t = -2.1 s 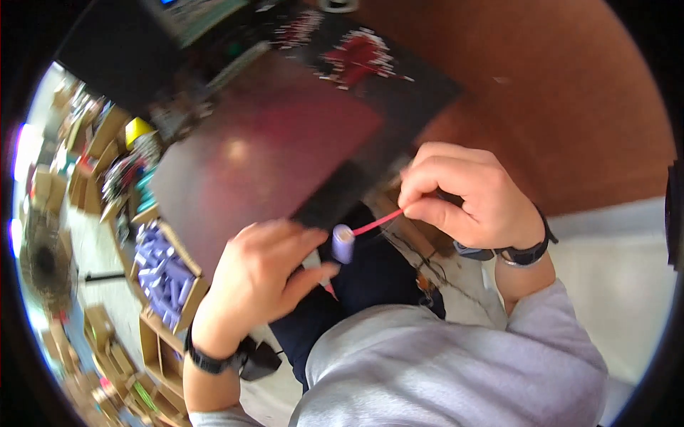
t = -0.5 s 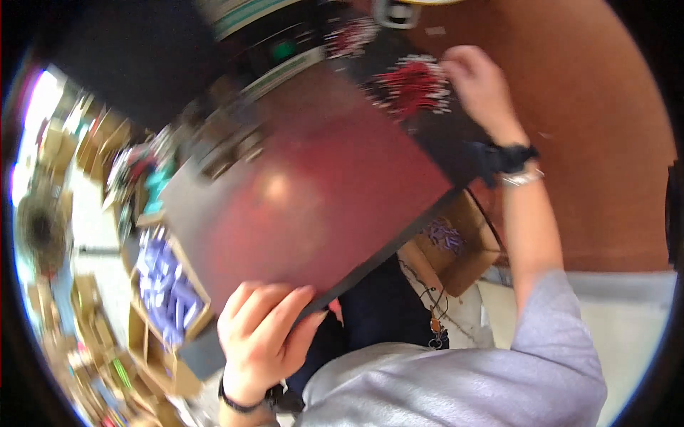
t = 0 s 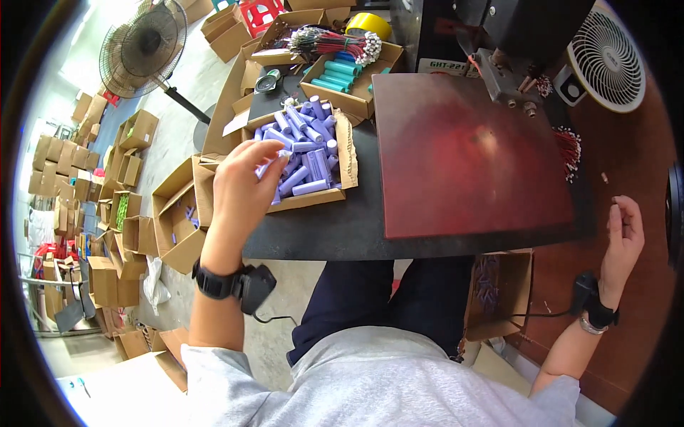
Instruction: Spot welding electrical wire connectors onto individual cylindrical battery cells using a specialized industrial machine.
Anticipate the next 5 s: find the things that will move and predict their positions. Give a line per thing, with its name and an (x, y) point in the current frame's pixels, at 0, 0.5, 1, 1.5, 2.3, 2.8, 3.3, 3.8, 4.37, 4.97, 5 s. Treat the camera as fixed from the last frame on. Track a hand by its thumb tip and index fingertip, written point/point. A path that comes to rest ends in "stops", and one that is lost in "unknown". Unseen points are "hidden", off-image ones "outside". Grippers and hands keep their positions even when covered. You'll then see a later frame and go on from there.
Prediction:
purple cylindrical battery cell: (276, 158) (304, 136) (452, 138) (464, 149) (484, 119) stops
red and black wire connector: (612, 193) (582, 215) (558, 187) (550, 167) (528, 167) (530, 168) (531, 166) stops
left hand: (296, 164)/(292, 150) (295, 149)/(293, 134) (430, 130)/(442, 118) (454, 130)/(460, 119) (489, 137)/(484, 119) (490, 134)/(483, 115) (496, 134)/(483, 116) (494, 134)/(479, 115) (495, 132)/(490, 114) (490, 135)/(481, 116) (490, 135)/(482, 115)
right hand: (615, 207)/(616, 197) (589, 223)/(590, 215) (572, 195)/(570, 189) (562, 176)/(560, 172) (523, 119)/(518, 119) (530, 121)/(529, 122) stops

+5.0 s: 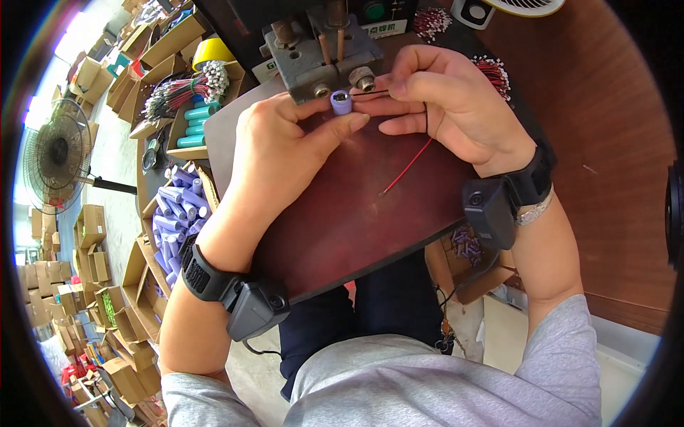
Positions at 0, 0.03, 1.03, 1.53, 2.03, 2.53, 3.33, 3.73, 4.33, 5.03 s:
purple cylindrical battery cell: (341, 102) (341, 102) (337, 102) (338, 98) (337, 102) (321, 173) (333, 112) (334, 112) (336, 111) (342, 108)
red and black wire connector: (429, 141) (429, 141) (429, 140) (429, 139) (442, 134) (454, 158) (394, 127) (407, 141) (388, 122) (410, 89)
left hand: (353, 125)/(338, 103) (354, 124)/(338, 102) (352, 122)/(335, 108) (355, 123)/(341, 106) (351, 123)/(334, 105) (330, 164)/(318, 134) (353, 137)/(343, 113) (348, 134)/(337, 120) (350, 132)/(341, 111) (352, 131)/(347, 106)
right hand: (398, 81)/(399, 80) (398, 80)/(399, 80) (394, 80)/(392, 85) (397, 83)/(389, 80) (423, 52)/(416, 43) (437, 231)/(429, 196) (434, 111)/(416, 73) (441, 147)/(426, 128) (389, 111)/(378, 98) (368, 97)/(367, 96)

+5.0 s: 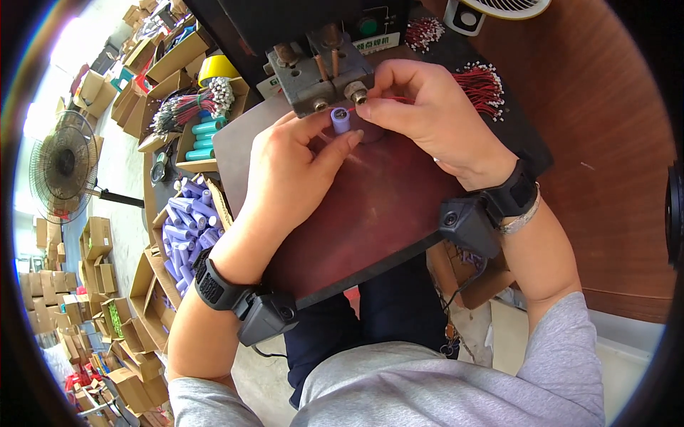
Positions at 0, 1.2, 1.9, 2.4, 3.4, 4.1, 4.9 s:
purple cylindrical battery cell: (341, 121) (341, 120) (338, 118) (338, 118) (338, 119) (508, 270) hidden
red and black wire connector: (402, 99) (394, 140) (394, 141) (392, 137) (387, 148) (517, 271) hidden
left hand: (351, 141)/(345, 118) (354, 136)/(343, 122) (350, 138)/(343, 118) (349, 137)/(341, 122) (349, 141)/(345, 123) (330, 134)/(325, 124) (327, 146)/(323, 143)
right hand: (364, 109)/(363, 108) (365, 107)/(360, 106) (363, 108)/(360, 108) (363, 111)/(362, 112) (360, 112)/(361, 116) (520, 275)/(521, 269) (482, 93)/(484, 89)

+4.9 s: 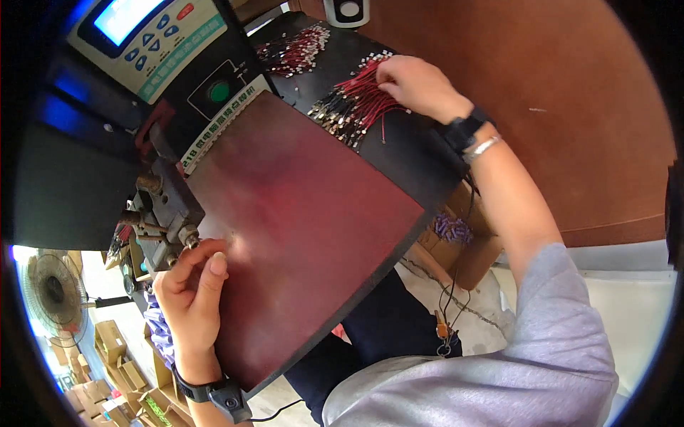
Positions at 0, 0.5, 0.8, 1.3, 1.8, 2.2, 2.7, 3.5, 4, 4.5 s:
red and black wire connector: hidden (410, 14) (431, 4) (311, 285) (299, 335) (308, 310) (261, 287) (299, 241) stops
purple cylindrical battery cell: hidden hidden hidden hidden hidden hidden (200, 323) (222, 220) stops
left hand: (220, 252)/(219, 245) (224, 257)/(221, 244) (220, 252)/(222, 234) (243, 330)/(248, 308) (247, 357)/(236, 347) (196, 330)/(182, 325) (206, 323)/(182, 304) (236, 238)/(221, 214) stops
right hand: (386, 86)/(387, 80) (415, 24)/(412, 22) (437, 37)/(428, 30) (323, 251)/(318, 234) (311, 325)/(300, 330) (325, 302)/(317, 308) (273, 286)/(275, 274) (228, 202)/(233, 201) (222, 205)/(230, 203) (230, 204)/(231, 206)

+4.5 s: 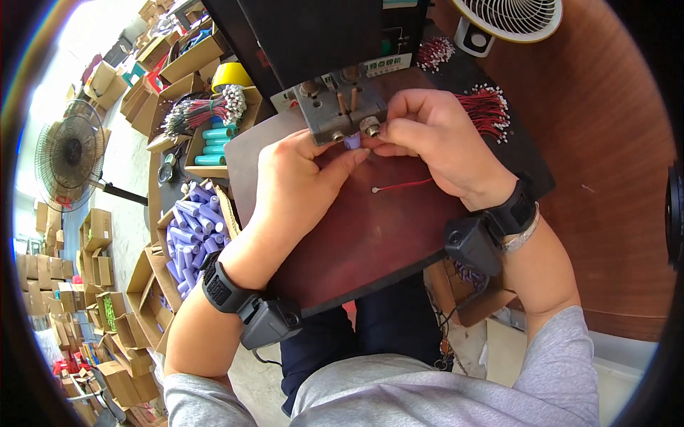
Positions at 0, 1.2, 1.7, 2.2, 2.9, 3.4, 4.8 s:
red and black wire connector: (421, 183) (425, 184) (427, 185) (408, 184) (438, 128) (383, 154) (428, 175)
purple cylindrical battery cell: (352, 141) (355, 141) (354, 141) (350, 140) (365, 159) (350, 145) (346, 141)
left hand: (357, 158)/(354, 135) (357, 158)/(340, 143) (360, 159)/(350, 138) (356, 159)/(341, 144) (362, 183)/(360, 158) (347, 163)/(346, 141) (346, 160)/(342, 144)
right hand: (383, 127)/(377, 130) (380, 127)/(376, 132) (381, 128)/(377, 133) (420, 220)/(426, 190) (458, 151)/(454, 146) (376, 135)/(370, 131) (370, 128)/(370, 127)

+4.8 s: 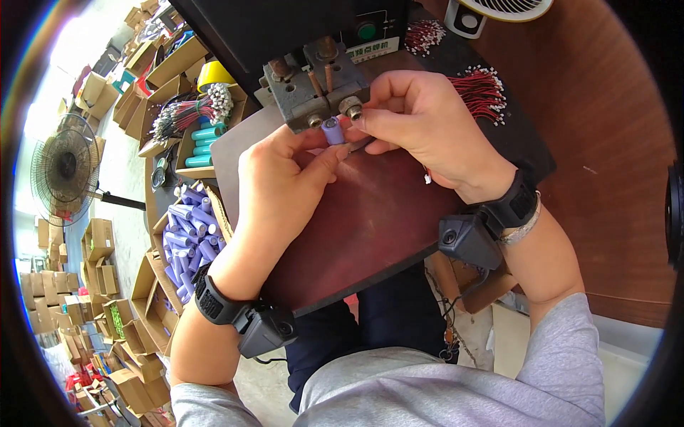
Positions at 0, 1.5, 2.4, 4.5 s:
left hand: (334, 151)/(330, 135) (337, 152)/(336, 131) (341, 151)/(338, 128) (368, 134)/(361, 127)

